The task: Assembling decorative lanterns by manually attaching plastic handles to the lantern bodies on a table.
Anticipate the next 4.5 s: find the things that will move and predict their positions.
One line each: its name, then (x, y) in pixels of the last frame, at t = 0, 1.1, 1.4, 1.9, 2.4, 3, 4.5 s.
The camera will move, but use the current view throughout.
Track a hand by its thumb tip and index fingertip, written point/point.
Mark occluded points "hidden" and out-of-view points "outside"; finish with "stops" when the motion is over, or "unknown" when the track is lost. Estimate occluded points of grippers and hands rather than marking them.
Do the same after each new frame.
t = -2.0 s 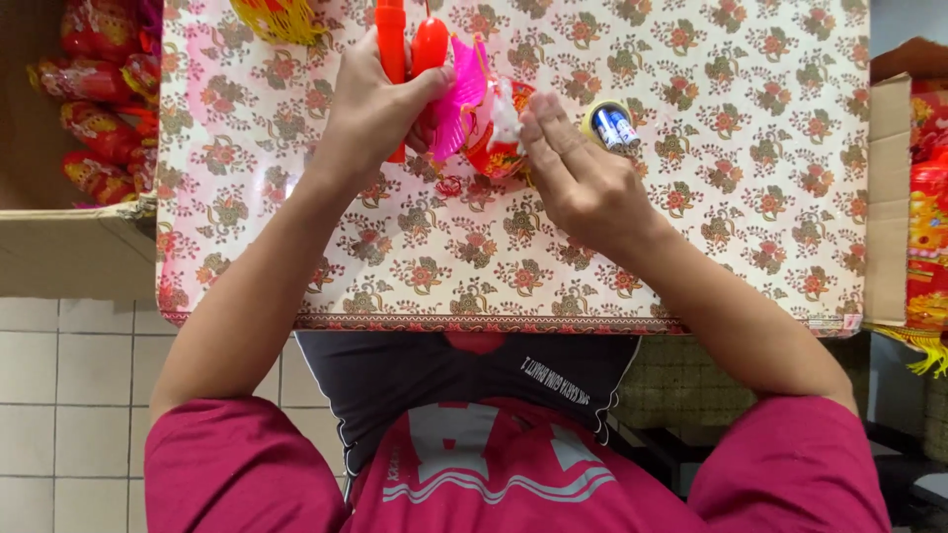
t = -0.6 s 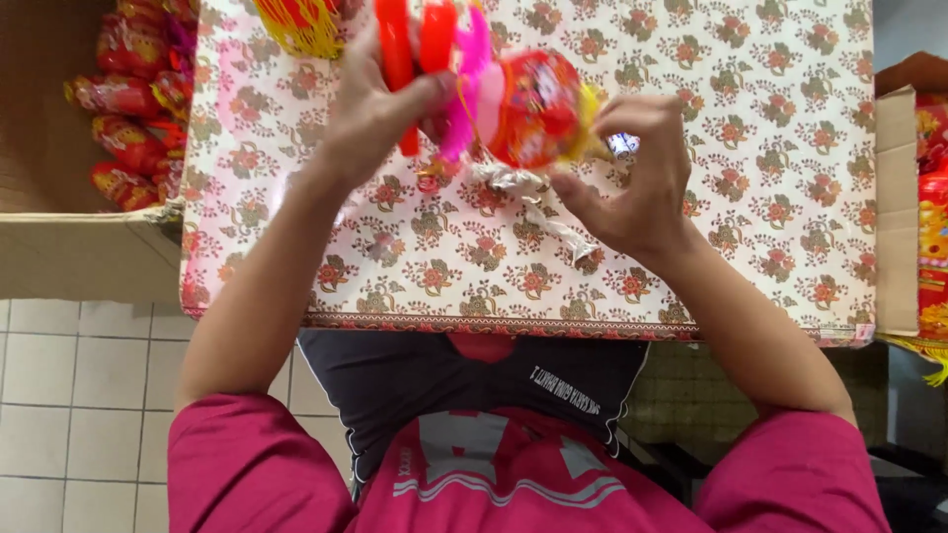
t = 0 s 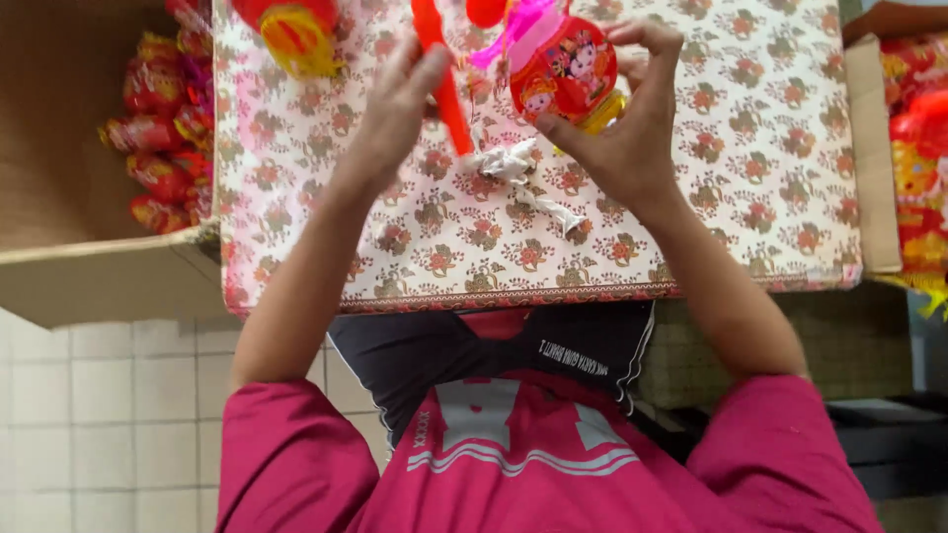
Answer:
small round red lantern with pink top: (560, 71) outside outside outside outside outside outside
left hand: (442, 58)/(453, 61) outside outside outside outside outside outside
right hand: (542, 110)/(613, 44) outside outside outside unknown

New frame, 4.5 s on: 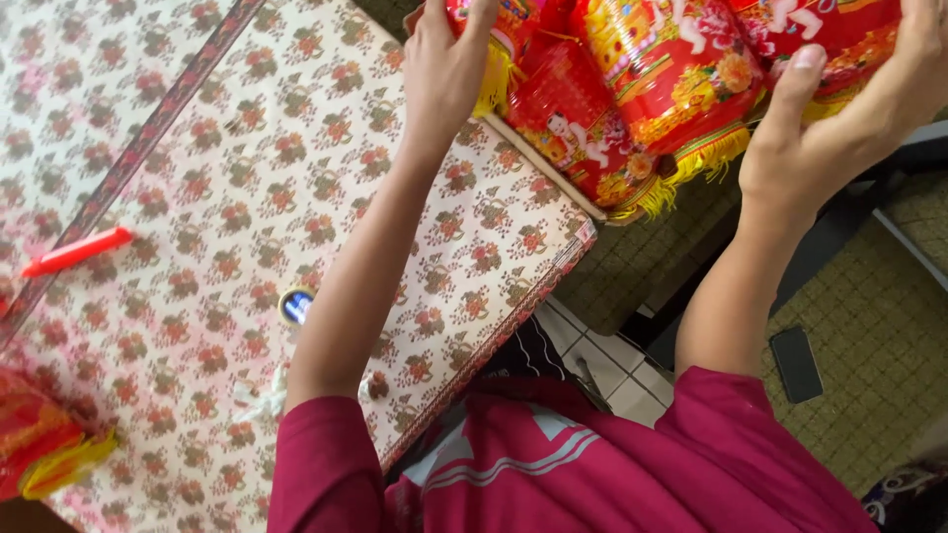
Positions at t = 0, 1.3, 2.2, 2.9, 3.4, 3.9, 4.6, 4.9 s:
small round red lantern with pink top: (496, 27) (399, 112) stops
large cylindrical red lantern with yellow fringe: (36, 432) outside (47, 450) (25, 456) stops
red tube handle of the large lantern: (78, 252) (78, 252) (186, 241) (219, 355) (214, 365) (205, 373) (191, 388) (194, 388)
red handle cap with wire: (34, 269) hidden (164, 258) hidden hidden hidden hidden hidden
left hand: outside (46, 379)/outside (74, 485)/outside (230, 368)/(198, 360) (224, 369)/(201, 353) (211, 384)/(195, 366) (206, 384)/(185, 372) (189, 392)/(197, 378)
right hand: (823, 52)/outside (215, 386)/(194, 361) (209, 228)/(197, 219) (227, 310)/(284, 317) (227, 364)/(216, 339) (234, 356)/(215, 347) (219, 391)/(194, 358) (221, 370)/(199, 367)

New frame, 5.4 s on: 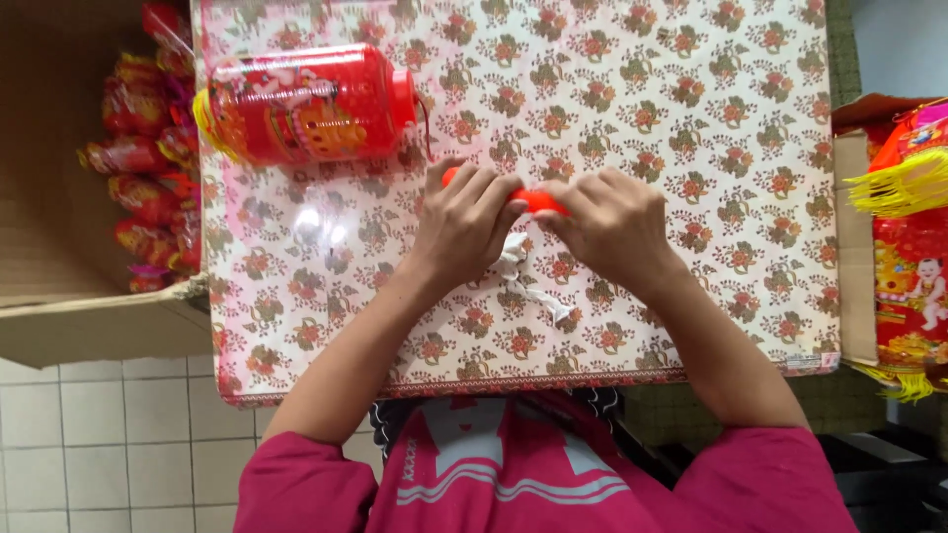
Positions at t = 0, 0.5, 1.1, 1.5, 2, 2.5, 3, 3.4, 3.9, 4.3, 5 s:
red tube handle of the large lantern: (545, 201) (601, 175) (480, 174) (518, 200) (522, 205) (509, 196) (527, 222) (526, 222) (496, 211) (456, 197) (509, 194)
red handle cap with wire: hidden (506, 188) (521, 235) (521, 235) (521, 235) (521, 235) (521, 235) (521, 235) (521, 235) (521, 235) (570, 164)
blue and white battery: (582, 209) (582, 209) (582, 209) (595, 205) (577, 187) hidden hidden hidden hidden hidden hidden
blue and white battery: (591, 208) (591, 208) (591, 208) (591, 208) (591, 208) (591, 208) (584, 193) (579, 196) hidden hidden (542, 188)
left hand: (528, 200)/(521, 184) (515, 197)/(511, 174) (499, 183)/(497, 150) (530, 209)/(524, 196) (540, 215)/(526, 197) (531, 209)/(518, 191) (551, 231)/(531, 214) (550, 231)/(530, 218) (533, 215)/(502, 209) (479, 181)/(470, 195) (523, 205)/(518, 166)
right hand: (541, 214)/(549, 190) (575, 176)/(597, 156) (564, 254)/(559, 175) (574, 220)/(580, 193) (599, 185)/(580, 177) (554, 236)/(541, 163) (580, 190)/(585, 181) (582, 198)/(573, 189) (558, 253)/(527, 179) (522, 224)/(497, 214) (556, 175)/(555, 157)

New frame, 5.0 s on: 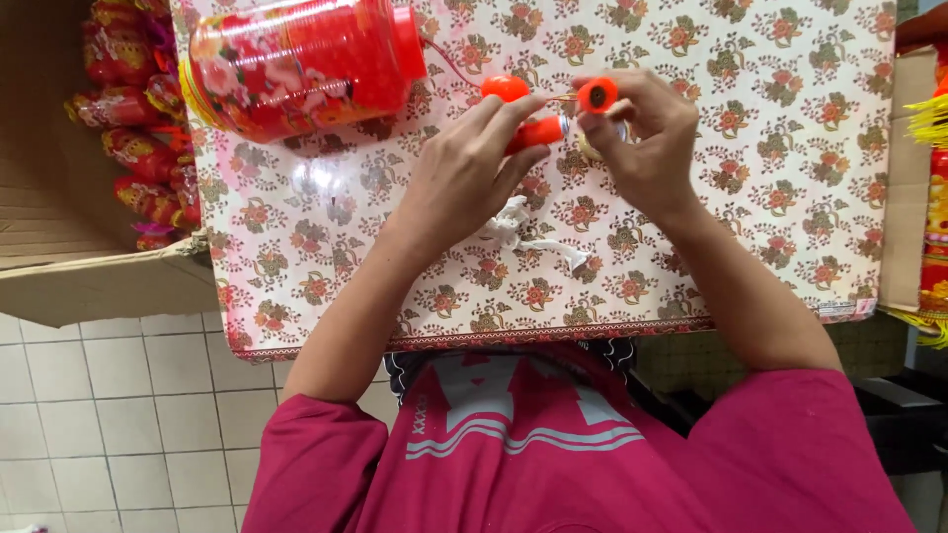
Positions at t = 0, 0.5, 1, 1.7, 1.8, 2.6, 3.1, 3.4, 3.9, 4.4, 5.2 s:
red tube handle of the large lantern: (526, 136) (458, 135) (430, 156) (453, 171) (452, 175) (488, 162) (497, 156) (489, 162) (493, 160) (495, 158) (494, 174)
red handle cap with wire: (597, 96) (501, 119) (470, 145) (479, 167) (485, 168) (526, 148) (537, 143) (536, 141) (538, 145) stops
left hand: (541, 148)/(536, 102) (482, 152)/(470, 117) (452, 167)/(449, 141) (465, 176)/(468, 163) (474, 182)/(471, 158) (478, 187)/(487, 143) (470, 170)/(475, 137) (488, 182)/(479, 148) (486, 176)/(478, 150) (473, 172)/(475, 142) (496, 192)/(491, 160)
right hand: (580, 110)/(578, 91) (501, 115)/(507, 100) (480, 143)/(479, 130) (484, 162)/(484, 161) (488, 160)/(486, 153) (512, 156)/(514, 145) (522, 150)/(527, 135) (531, 149)/(534, 132) (528, 152)/(532, 137) (535, 151)/(536, 134) (533, 165)/(533, 144)

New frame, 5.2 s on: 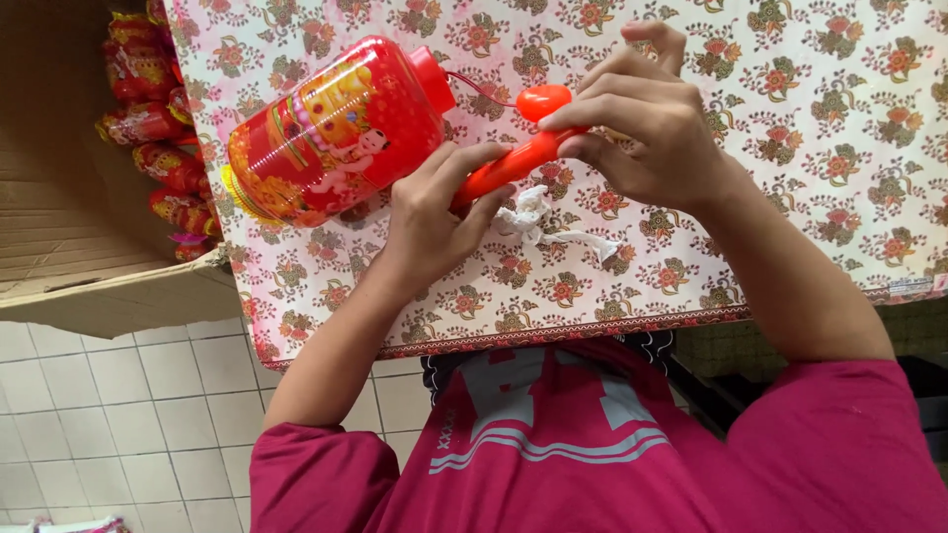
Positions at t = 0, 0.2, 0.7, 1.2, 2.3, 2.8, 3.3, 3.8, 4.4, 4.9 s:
large cylindrical red lantern with yellow fringe: (335, 133) (335, 133) (335, 133) (335, 133) (335, 133) (335, 133) (335, 133) (335, 133) (295, 107) (367, 88)
red tube handle of the large lantern: (507, 167) (509, 165) (504, 168) (509, 173) (506, 177) (513, 173) (535, 168) (506, 162) (541, 126) (584, 99)
red handle cap with wire: (557, 136) (556, 136) (553, 136) (551, 143) (548, 151) (556, 147) (564, 134) (526, 117) (574, 62) (579, 34)
left hand: (510, 186)/(502, 152) (513, 187)/(500, 151) (516, 189)/(497, 144) (522, 195)/(503, 169) (523, 200)/(500, 179) (518, 195)/(500, 184) (526, 188)/(534, 203) (531, 189)/(501, 180) (485, 135)/(435, 81) (414, 125)/(283, 17)
right hand: (549, 154)/(547, 131) (544, 148)/(546, 127) (548, 149)/(548, 125) (531, 156)/(539, 146) (528, 171)/(534, 155) (536, 162)/(539, 104) (546, 146)/(549, 101) (560, 148)/(582, 85) (536, 126)/(521, 108) (596, 93)/(552, 105)

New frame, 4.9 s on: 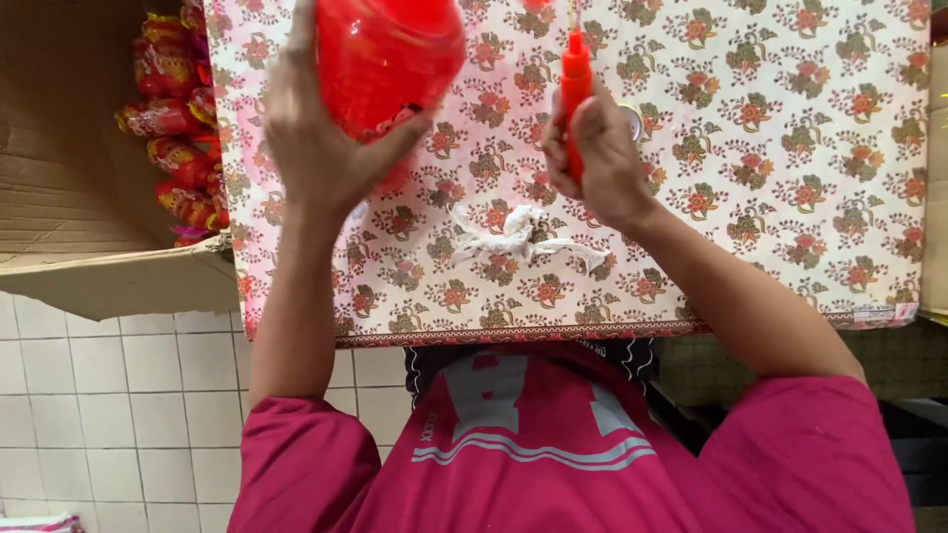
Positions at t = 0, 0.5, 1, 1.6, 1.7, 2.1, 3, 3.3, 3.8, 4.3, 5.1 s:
large cylindrical red lantern with yellow fringe: (385, 74) (448, 120) (441, 120) (426, 119) (428, 120) (424, 118) (395, 68) (358, 72) stops
red tube handle of the large lantern: (576, 107) (578, 88) (587, 89) (568, 101) (566, 111) (568, 103) (571, 93) (572, 79) (519, 153) (512, 152) (527, 171)
red handle cap with wire: (575, 49) (572, 37) (585, 38) (558, 53) (555, 70) (559, 64) (562, 51) (550, 33) (536, 93) (543, 111) (552, 108)
left hand: (423, 116)/(318, 8) (413, 123)/(426, 68) (405, 122)/(417, 63) (387, 127)/(398, 53) (387, 128)/(389, 49) (384, 129)/(389, 48) (436, 130)/(324, 21) (439, 106)/(363, 19) (466, 124)/(424, 61) (518, 180)/(500, 162) (532, 195)/(531, 174)
right hand: (586, 100)/(549, 112) (581, 109)/(550, 103) (596, 92)/(563, 105) (573, 115)/(543, 116) (573, 127)/(548, 136) (572, 118)/(550, 135) (566, 104)/(548, 114) (562, 103)/(554, 86) (516, 156)/(515, 130) (529, 130)/(501, 144) (544, 117)/(517, 140)

